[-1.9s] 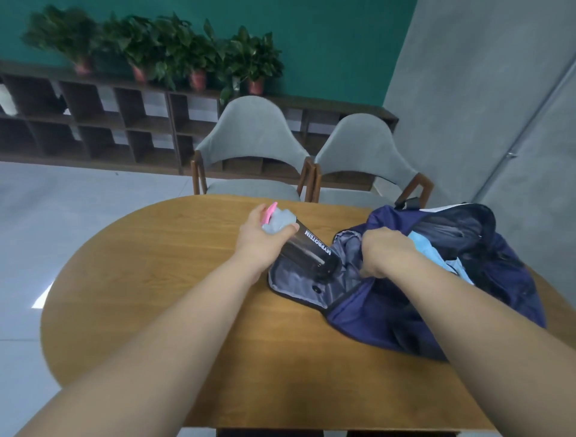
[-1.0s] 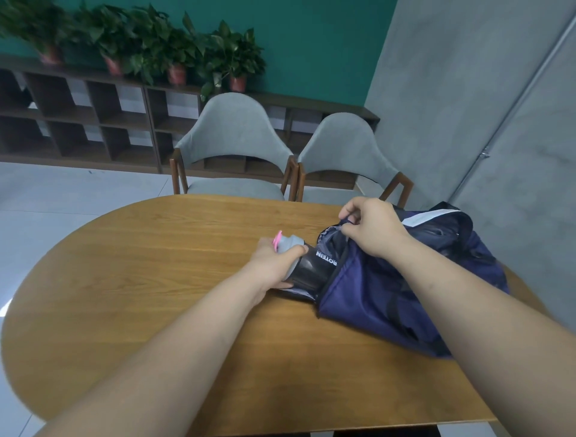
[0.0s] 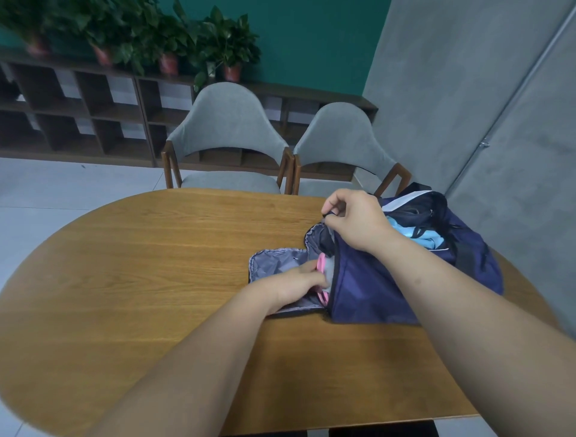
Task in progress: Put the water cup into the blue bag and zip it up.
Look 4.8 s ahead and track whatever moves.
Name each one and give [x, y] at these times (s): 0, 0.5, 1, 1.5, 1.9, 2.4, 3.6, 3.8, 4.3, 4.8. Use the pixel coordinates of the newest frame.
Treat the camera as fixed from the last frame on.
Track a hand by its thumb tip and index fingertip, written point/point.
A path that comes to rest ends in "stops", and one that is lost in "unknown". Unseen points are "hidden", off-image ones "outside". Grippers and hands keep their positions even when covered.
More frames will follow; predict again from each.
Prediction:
navy blue duffel bag: [409, 263] [409, 268] [359, 277] [364, 279] [365, 275] [363, 274] [358, 275] [360, 275] [365, 273] [373, 276]
left hand: [329, 282]/[329, 275] [328, 308]/[330, 273] [247, 280]/[268, 252] [355, 197]/[374, 201] [361, 214]/[362, 197] [380, 213]/[376, 199] [399, 213]/[386, 201] [393, 206]/[387, 202] [367, 201]/[368, 194] [322, 192]/[328, 188]
right hand: [331, 220]/[326, 216] [318, 223]/[324, 220] [327, 229]/[324, 228] [396, 215]/[396, 214] [394, 220]/[404, 197] [410, 212]/[395, 196] [401, 209]/[399, 195] [402, 210]/[399, 196] [402, 206]/[403, 193] [424, 212]/[420, 200]

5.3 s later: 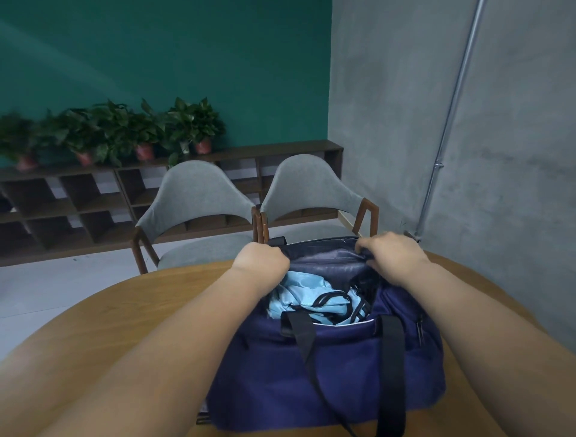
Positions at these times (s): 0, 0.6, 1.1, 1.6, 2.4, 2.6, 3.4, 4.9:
navy blue duffel bag: [328, 338] [319, 343] [323, 342] [322, 342] [325, 333] [325, 326] [323, 330] [341, 329]
left hand: [266, 264]/[273, 266] [250, 274]/[239, 277] [277, 314]/[270, 304] [277, 276]/[272, 271] [381, 265]/[364, 276] [405, 272]/[387, 270] [405, 271]/[401, 274] [245, 264]/[241, 266]
right hand: [369, 259]/[358, 249] [294, 291]/[296, 284] [369, 306]/[375, 308] [372, 279]/[376, 286] [413, 270]/[412, 264] [400, 269]/[400, 257] [413, 275]/[413, 259] [384, 243]/[380, 229]

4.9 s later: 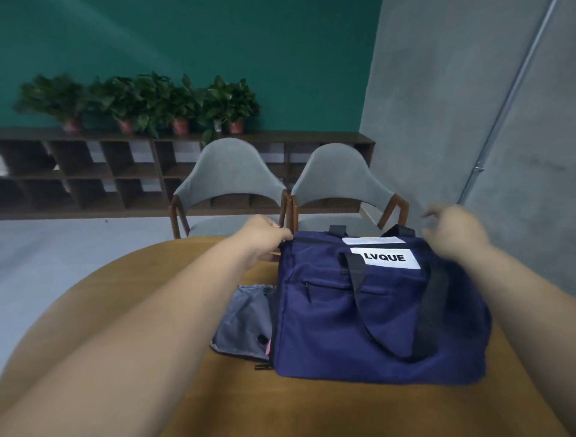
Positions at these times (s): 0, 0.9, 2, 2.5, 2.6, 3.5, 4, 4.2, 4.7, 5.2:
left hand: [290, 237]/[287, 237] [266, 374]/[257, 372] [261, 376]/[263, 373] [263, 375]/[265, 365] [270, 370]/[269, 359] [276, 369]/[267, 369] [288, 371]/[287, 372] [274, 365]/[273, 367] [261, 310]/[262, 313] [271, 279]/[270, 285]
right hand: [425, 234]/[421, 220] [286, 343]/[291, 335] [285, 371]/[300, 375] [287, 370]/[300, 373] [288, 369]/[299, 373] [294, 363]/[303, 369] [296, 361]/[304, 364] [293, 362]/[303, 367] [293, 369]/[300, 373] [286, 307]/[297, 309]

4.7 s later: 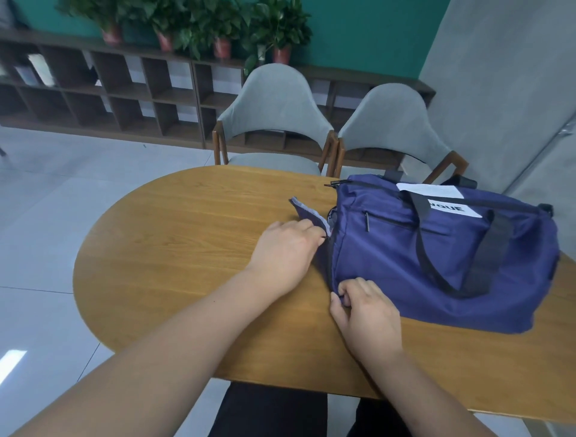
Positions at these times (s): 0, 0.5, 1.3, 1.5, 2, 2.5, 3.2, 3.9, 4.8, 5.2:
navy blue duffel bag: [441, 254] [443, 251] [430, 242] [430, 247] [430, 249] [426, 249] [450, 262] [421, 258] [292, 220] [293, 222]
left hand: [318, 236]/[315, 239] [332, 207]/[328, 213] [332, 190]/[331, 198] [328, 189]/[327, 197] [315, 217]/[316, 226] [316, 205]/[310, 205] [376, 223]/[359, 235] [330, 199]/[324, 214] [350, 241]/[336, 235] [353, 253]/[341, 252]
right hand: [337, 295]/[344, 299] [339, 238]/[352, 241] [347, 200]/[354, 195] [365, 217]/[369, 209] [370, 205]/[379, 208] [354, 197]/[352, 201] [383, 243]/[392, 249] [434, 252]/[437, 263] [330, 267]/[368, 227] [344, 270]/[360, 265]

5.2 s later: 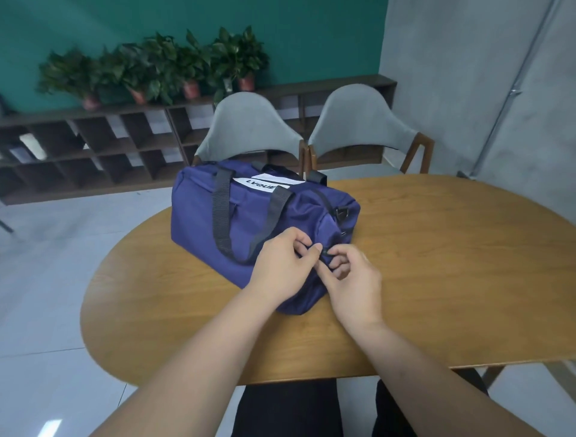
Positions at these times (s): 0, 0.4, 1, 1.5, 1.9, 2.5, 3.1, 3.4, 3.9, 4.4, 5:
navy blue duffel bag: [261, 230] [263, 229] [258, 230] [247, 238] [225, 228] [212, 225] [209, 224] [208, 223] [212, 232] [176, 220] [175, 226]
left hand: [319, 245]/[309, 247] [313, 240]/[304, 248] [280, 234]/[272, 245] [207, 239]/[203, 248] [173, 248]/[175, 238] [231, 275]/[222, 267] [219, 269]/[217, 271] [210, 269]/[209, 271] [202, 209]/[183, 201] [139, 168]/[145, 182] [150, 171]/[142, 161]
right hand: [314, 262]/[329, 254] [323, 257]/[322, 250] [345, 248]/[346, 246] [320, 258]/[322, 253] [264, 273]/[264, 261] [248, 277]/[248, 270] [268, 240]/[268, 238] [272, 212]/[274, 212] [227, 215]/[256, 201] [213, 162]/[212, 153] [203, 179]/[199, 162]

